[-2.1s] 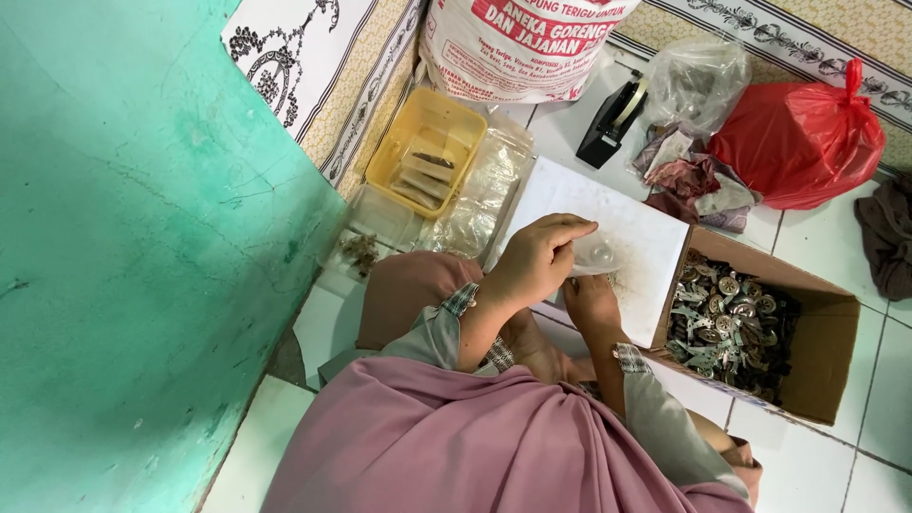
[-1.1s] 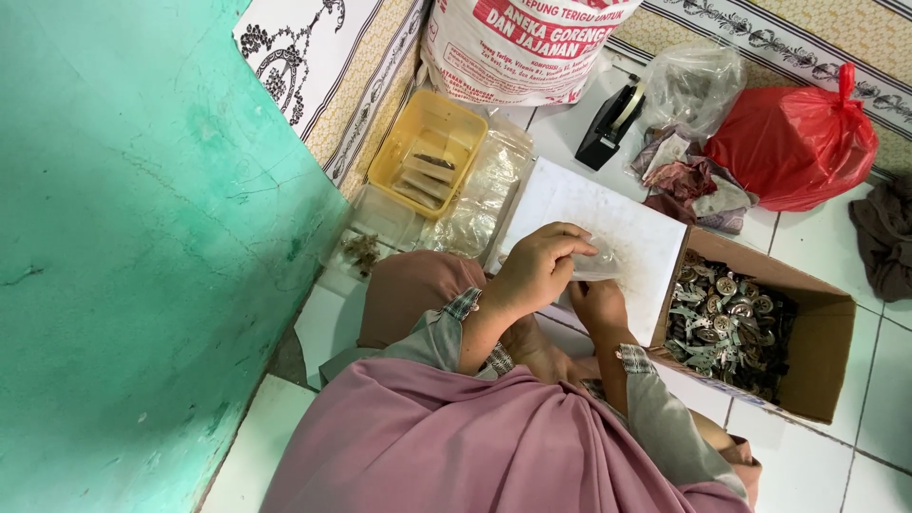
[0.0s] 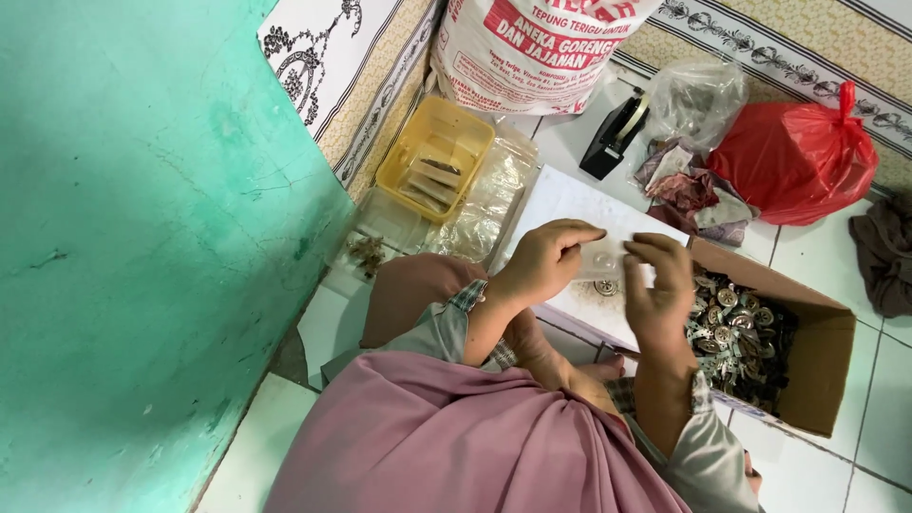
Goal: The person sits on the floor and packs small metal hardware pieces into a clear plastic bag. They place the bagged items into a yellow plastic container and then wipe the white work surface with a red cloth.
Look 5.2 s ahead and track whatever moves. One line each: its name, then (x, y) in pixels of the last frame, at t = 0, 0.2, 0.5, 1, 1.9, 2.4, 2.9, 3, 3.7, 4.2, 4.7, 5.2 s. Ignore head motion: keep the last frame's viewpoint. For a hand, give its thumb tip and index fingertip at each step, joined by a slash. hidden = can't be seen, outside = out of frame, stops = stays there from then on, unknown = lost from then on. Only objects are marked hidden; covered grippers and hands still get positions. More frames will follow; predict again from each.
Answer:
clear plastic bag: (601, 258) (643, 275) (648, 259) (614, 278) (606, 262) (608, 268) (605, 275) (605, 274) (597, 279) (589, 284) (595, 278) (613, 279)
round metal hardware piece: (606, 286) (606, 286) (606, 286) (606, 286) (606, 286) (606, 286) (608, 282) (608, 281) (612, 274) (596, 269) hidden hidden
left hand: (577, 241)/(601, 229) (609, 257)/(647, 243) (614, 243)/(650, 227) (587, 260)/(615, 246) (579, 245)/(609, 232) (579, 251)/(609, 237) (580, 259)/(609, 244) (579, 259)/(608, 244) (578, 260)/(604, 247) (577, 259)/(604, 246) (583, 255)/(611, 242) (592, 257)/(621, 242)
right hand: (628, 254)/(625, 246) (683, 257)/(679, 252) (631, 290)/(628, 287) (608, 270)/(616, 265) (611, 275)/(613, 274) (614, 285)/(623, 273) (604, 293)/(619, 285) (603, 293)/(618, 286) (619, 278)/(630, 277) (603, 271)/(609, 262) (605, 274)/(598, 265) (618, 285)/(624, 269)

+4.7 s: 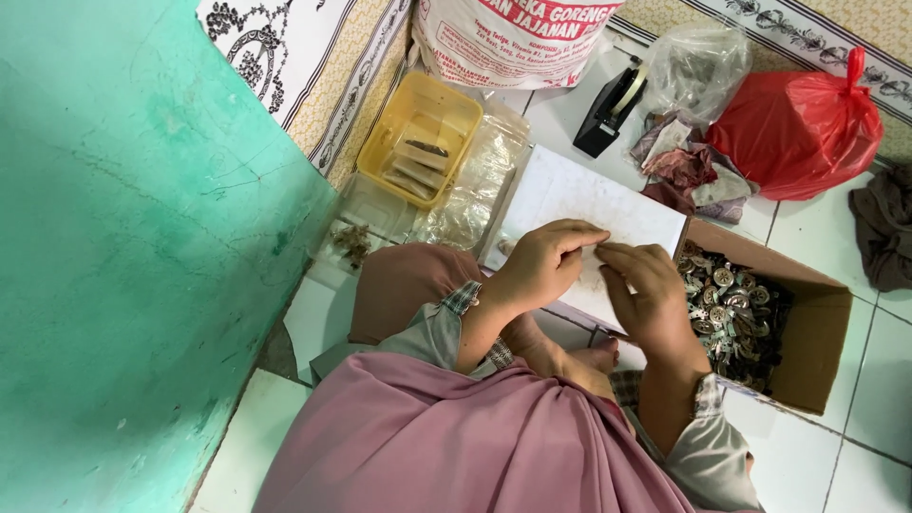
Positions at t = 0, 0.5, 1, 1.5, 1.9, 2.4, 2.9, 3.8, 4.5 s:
clear plastic bag: (591, 268) (610, 269) (604, 272) (601, 266) (588, 271) (609, 283) (681, 238) (595, 256) (590, 255)
round metal hardware piece: hidden hidden (620, 261) (647, 252) hidden hidden hidden hidden hidden
left hand: (578, 244)/(608, 230) (588, 245)/(618, 229) (576, 252)/(604, 252) (576, 248)/(605, 239) (570, 248)/(600, 239) (588, 252)/(616, 254) (675, 206)/(693, 213) (549, 311)/(547, 310) (560, 299)/(555, 299)
right hand: (601, 263)/(594, 255) (614, 268)/(621, 251) (606, 268)/(614, 261) (652, 258)/(676, 258) (597, 263)/(603, 262) (621, 295)/(631, 299) (715, 227)/(719, 228) (590, 320)/(586, 322) (600, 231)/(613, 212)

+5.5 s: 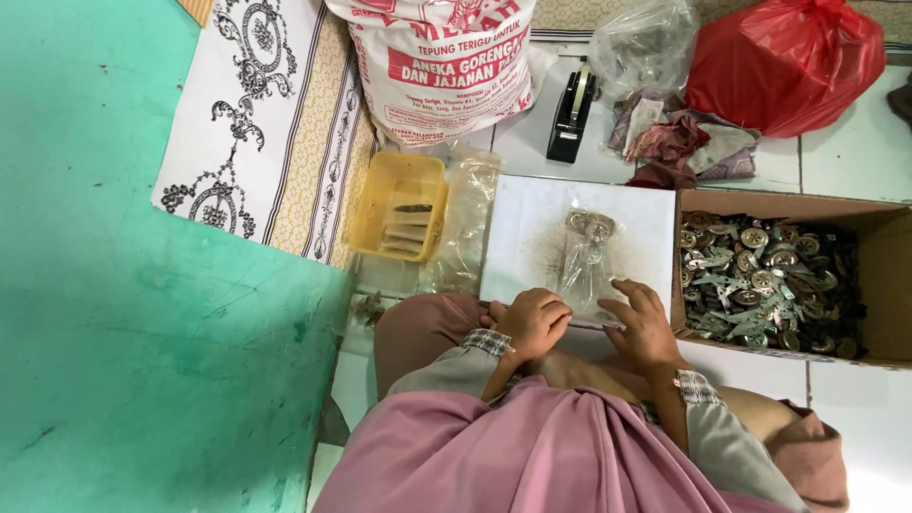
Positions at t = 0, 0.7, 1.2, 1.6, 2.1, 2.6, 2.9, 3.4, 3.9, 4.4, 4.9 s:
clear plastic bag: (586, 265) (587, 275) (609, 229) (598, 255) (598, 267) (602, 267) (596, 266) stops
left hand: (571, 313)/(567, 316) (576, 273)/(568, 250) (590, 180)/(590, 160) (579, 256)/(585, 243) (589, 252)/(596, 238) (591, 244)/(601, 224) (588, 278)/(588, 261) (587, 274)/(593, 252) (561, 326)/(583, 305) (572, 325)/(573, 318) (568, 318)/(568, 317)
right hand: (610, 323)/(599, 304) (614, 286)/(622, 288) (646, 187)/(644, 194) (622, 266)/(636, 256) (622, 269)/(629, 260) (634, 269)/(626, 262) (606, 270)/(596, 262) (613, 267)/(598, 250) (625, 301)/(609, 287) (611, 326)/(613, 321) (615, 327)/(612, 325)

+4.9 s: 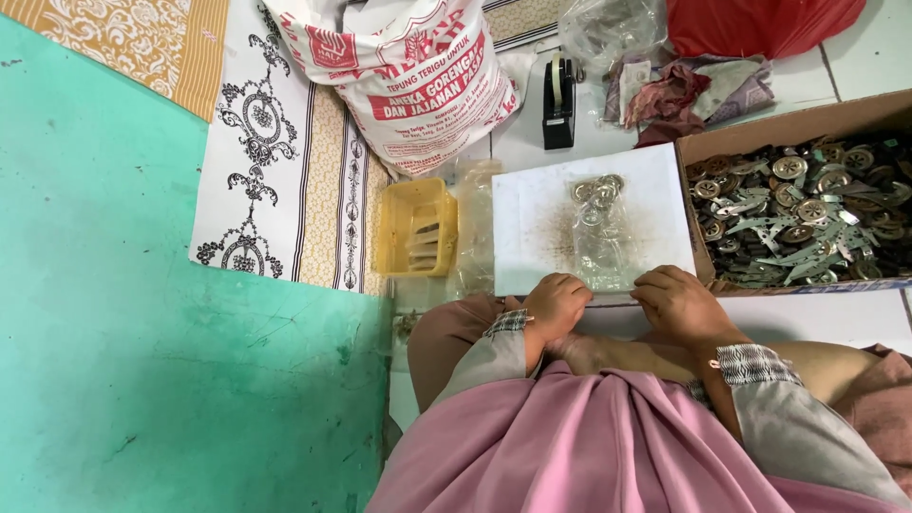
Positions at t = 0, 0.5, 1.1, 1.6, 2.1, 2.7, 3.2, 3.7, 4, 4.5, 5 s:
left hand: (587, 299)/(587, 298) (582, 302)/(587, 300) (577, 288)/(584, 273) (581, 294)/(588, 273) (591, 297)/(589, 290) (590, 298)/(587, 291) (585, 282)/(586, 280) (595, 287)/(595, 273) (593, 279)/(587, 276) (587, 293)/(585, 287) (588, 286)/(591, 275)
right hand: (638, 299)/(636, 297) (636, 301)/(631, 302) (636, 282)/(637, 280) (635, 284)/(639, 278) (633, 294)/(633, 291) (639, 291)/(636, 286) (640, 280)/(636, 273) (632, 274)/(637, 262) (627, 278)/(629, 270) (628, 287)/(627, 282) (628, 274)/(631, 265)

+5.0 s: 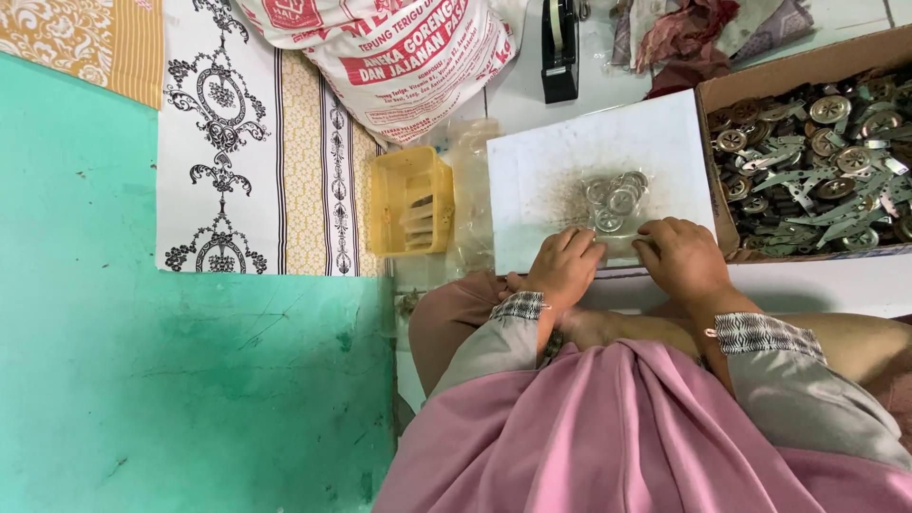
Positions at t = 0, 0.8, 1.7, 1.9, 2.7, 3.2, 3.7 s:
left hand: (597, 259)/(600, 248) (599, 260)/(592, 261) (611, 285)/(620, 237) (612, 287)/(622, 236) (604, 292)/(618, 237) (606, 295)/(625, 234) (620, 300)/(635, 243)
right hand: (641, 243)/(644, 233) (634, 261)/(634, 255) (636, 232)/(645, 220) (641, 228)/(633, 216) (613, 272)/(625, 215) (623, 275)/(633, 215) (641, 191)/(644, 170)

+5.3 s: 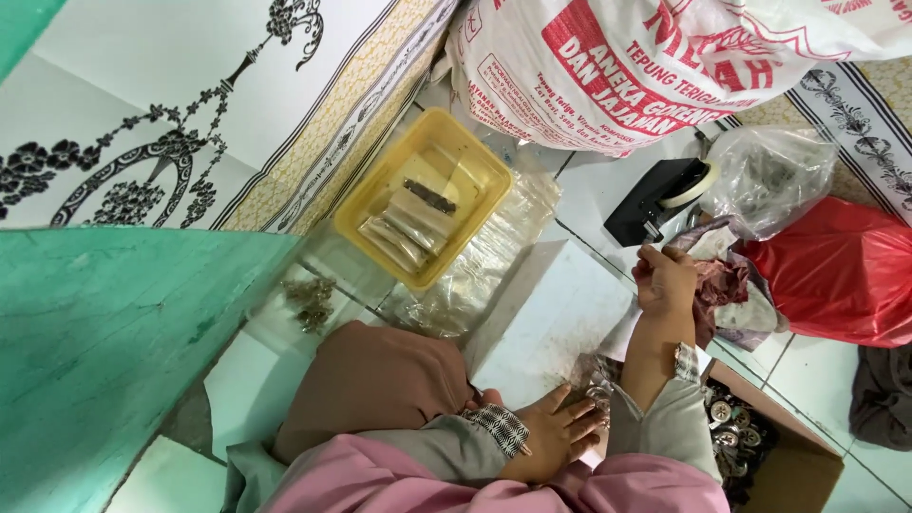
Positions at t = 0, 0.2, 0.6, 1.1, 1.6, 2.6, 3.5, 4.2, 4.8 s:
clear plastic bag: (598, 385) (597, 385) (595, 388) (606, 413) (599, 405) (611, 424) (606, 418) stops
strip of clear tape: (651, 239) (639, 252) (628, 263) (659, 359) (595, 471) (598, 447) (609, 432) (601, 429) (594, 421)
left hand: (561, 437)/(587, 418) (494, 401)/(569, 385) (521, 423)/(577, 401) (564, 466)/(597, 441) (554, 452)/(593, 435) (592, 452)/(599, 438) (583, 414)/(623, 422) (575, 415)/(614, 417) (582, 423)/(614, 414)
right hand: (642, 248)/(662, 246) (632, 253)/(658, 250) (621, 258)/(646, 253) (668, 351)/(690, 349) (623, 473)/(632, 473) (635, 439)/(627, 440) (626, 429)/(615, 433) (597, 433)/(611, 435) (587, 427)/(601, 434)

